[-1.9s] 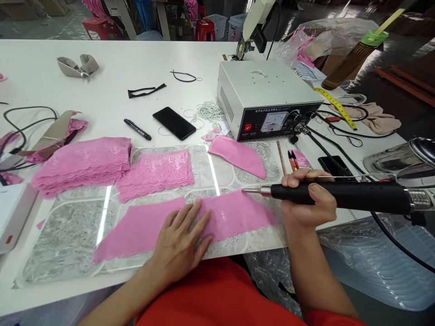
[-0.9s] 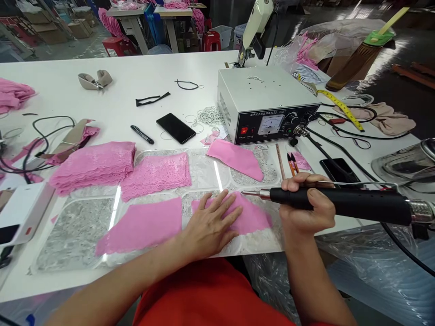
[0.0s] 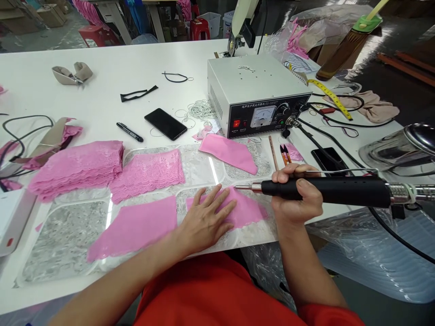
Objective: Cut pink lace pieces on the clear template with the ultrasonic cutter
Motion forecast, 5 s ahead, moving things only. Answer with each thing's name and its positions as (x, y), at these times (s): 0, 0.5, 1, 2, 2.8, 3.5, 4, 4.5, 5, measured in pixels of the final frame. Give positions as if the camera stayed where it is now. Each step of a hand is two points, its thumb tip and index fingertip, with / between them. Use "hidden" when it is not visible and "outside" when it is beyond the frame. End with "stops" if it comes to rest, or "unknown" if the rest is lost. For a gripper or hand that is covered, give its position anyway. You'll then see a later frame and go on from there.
black ultrasonic cutter handpiece: (336, 190) (335, 190) (330, 189) (388, 213) (417, 243) (422, 243) (404, 235) (384, 223) (369, 218)
right hand: (300, 184)/(299, 174) (298, 184)/(299, 174) (294, 184)/(293, 174) (341, 202)/(338, 192) (364, 228)/(359, 214) (363, 228)/(362, 214) (342, 216)/(343, 208) (331, 211)/(331, 201) (315, 206)/(315, 198)

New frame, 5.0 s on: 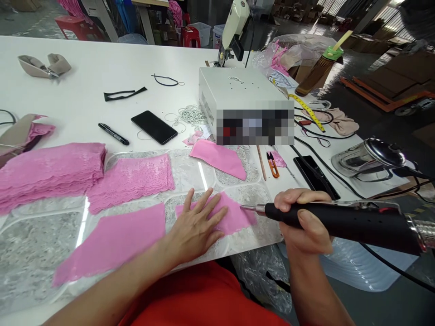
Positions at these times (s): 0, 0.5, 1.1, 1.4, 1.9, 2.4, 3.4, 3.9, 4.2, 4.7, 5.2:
black ultrasonic cutter handpiece: (347, 222) (326, 213) (317, 215) (292, 209) (267, 208) (242, 211) (203, 235) (193, 235) (208, 241) (206, 246) (207, 257)
left hand: (224, 232)/(227, 209) (225, 232)/(227, 210) (223, 233)/(226, 207) (180, 236)/(189, 220) (175, 236)/(184, 220) (180, 241)/(183, 222) (171, 275)/(180, 254) (175, 279)/(185, 259) (175, 285)/(186, 266) (175, 287)/(189, 268) (174, 288)/(189, 269)
right hand: (302, 212)/(301, 204) (288, 204)/(289, 196) (291, 206)/(293, 196) (272, 201)/(274, 191) (250, 199)/(252, 190) (236, 201)/(237, 193) (214, 221)/(214, 208) (203, 219)/(208, 211) (219, 233)/(218, 217) (216, 235)/(214, 222) (213, 237)/(213, 225)

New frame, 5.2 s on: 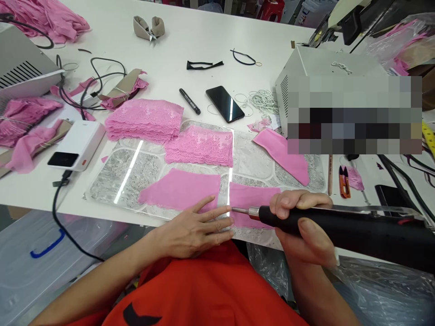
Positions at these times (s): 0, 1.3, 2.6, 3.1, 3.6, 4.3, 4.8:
black ultrasonic cutter handpiece: (353, 231) outside outside stops
layered pink lace panel: (260, 204) (260, 204) (260, 204) (260, 204) (260, 204) (257, 196) (230, 186)
left hand: (219, 243)/(233, 235) (224, 237)/(239, 229) (265, 240)/(286, 217) (233, 225)/(242, 202) (240, 225)/(245, 198) (312, 233)/(305, 227) (215, 166)/(212, 171)
right hand: (300, 218)/(301, 207) (415, 232)/(412, 219) (345, 261)/(335, 255) (297, 245)/(302, 226) (297, 240)/(310, 224) (322, 248)/(328, 237) (287, 236)/(287, 227)

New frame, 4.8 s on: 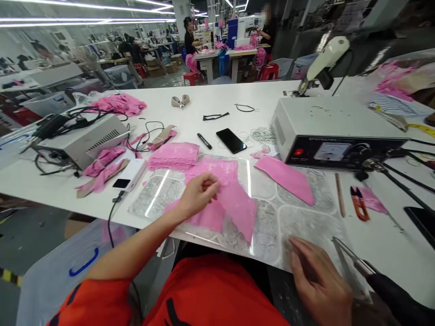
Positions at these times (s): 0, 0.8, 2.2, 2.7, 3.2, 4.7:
layered pink lace panel: (236, 203) (206, 211) (177, 154) stops
left hand: (220, 183)/(218, 187) (170, 212)/(173, 212) (154, 157)/(157, 161) (193, 173)/(193, 178) (189, 173)/(192, 178) (197, 169)/(200, 173)
right hand: (292, 253)/(288, 240) (225, 229)/(219, 227) (194, 157)/(193, 158) (218, 175)/(221, 175) (217, 176)/(219, 176) (218, 168)/(227, 174)

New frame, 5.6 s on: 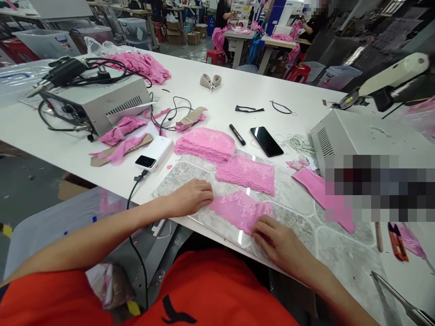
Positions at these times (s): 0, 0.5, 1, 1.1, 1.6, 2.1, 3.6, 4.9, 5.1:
pink lace piece: (240, 209) (242, 211) (249, 204) (240, 212) (301, 233) (303, 238) (304, 238) hidden hidden
pink lace piece: hidden hidden hidden hidden (246, 209) (269, 207) stops
sheer pink mesh piece: (325, 195) (325, 195) (325, 195) (325, 195) (325, 195) (325, 195) (332, 190) (327, 238) (307, 225)
left hand: (213, 200)/(210, 206) (214, 207)/(210, 211) (223, 200)/(225, 201) (222, 207)/(228, 202) (210, 210)/(218, 208) (252, 216)/(263, 217) (318, 174)/(311, 173) (321, 252)/(315, 252) (346, 265)/(342, 260)
right hand: (256, 232)/(254, 241) (250, 232)/(250, 237) (226, 204)/(227, 211) (243, 201)/(243, 207) (341, 250)/(340, 257) (353, 266)/(356, 265) (330, 206)/(335, 203) (364, 272)/(359, 266) (364, 272)/(357, 266)

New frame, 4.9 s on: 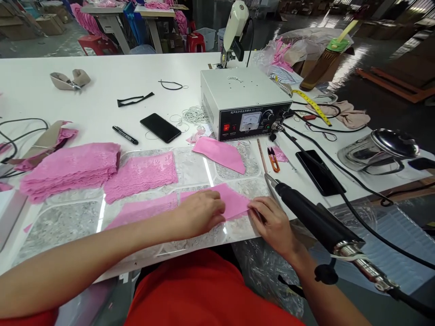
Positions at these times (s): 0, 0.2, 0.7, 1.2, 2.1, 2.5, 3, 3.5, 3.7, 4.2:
sheer pink mesh piece: (223, 200) (209, 198) (208, 197) (209, 198) (192, 200) (136, 226) (139, 227) (141, 225) (144, 225) (145, 226)
left hand: (221, 216)/(217, 219) (242, 211)/(240, 208) (240, 202)/(242, 211) (240, 203)/(238, 213) (186, 177)/(184, 184) (96, 221)/(105, 224) (96, 248)/(108, 243) (94, 248)/(105, 245) (96, 248)/(107, 245) (99, 250)/(105, 251)
right hand: (252, 209)/(246, 207) (252, 209)/(246, 207) (250, 207)/(247, 207) (254, 208)/(251, 207) (238, 218)/(235, 215) (184, 215)/(183, 216) (174, 227)/(171, 231) (175, 206)/(178, 210) (173, 208)/(178, 211) (179, 208)/(183, 214)

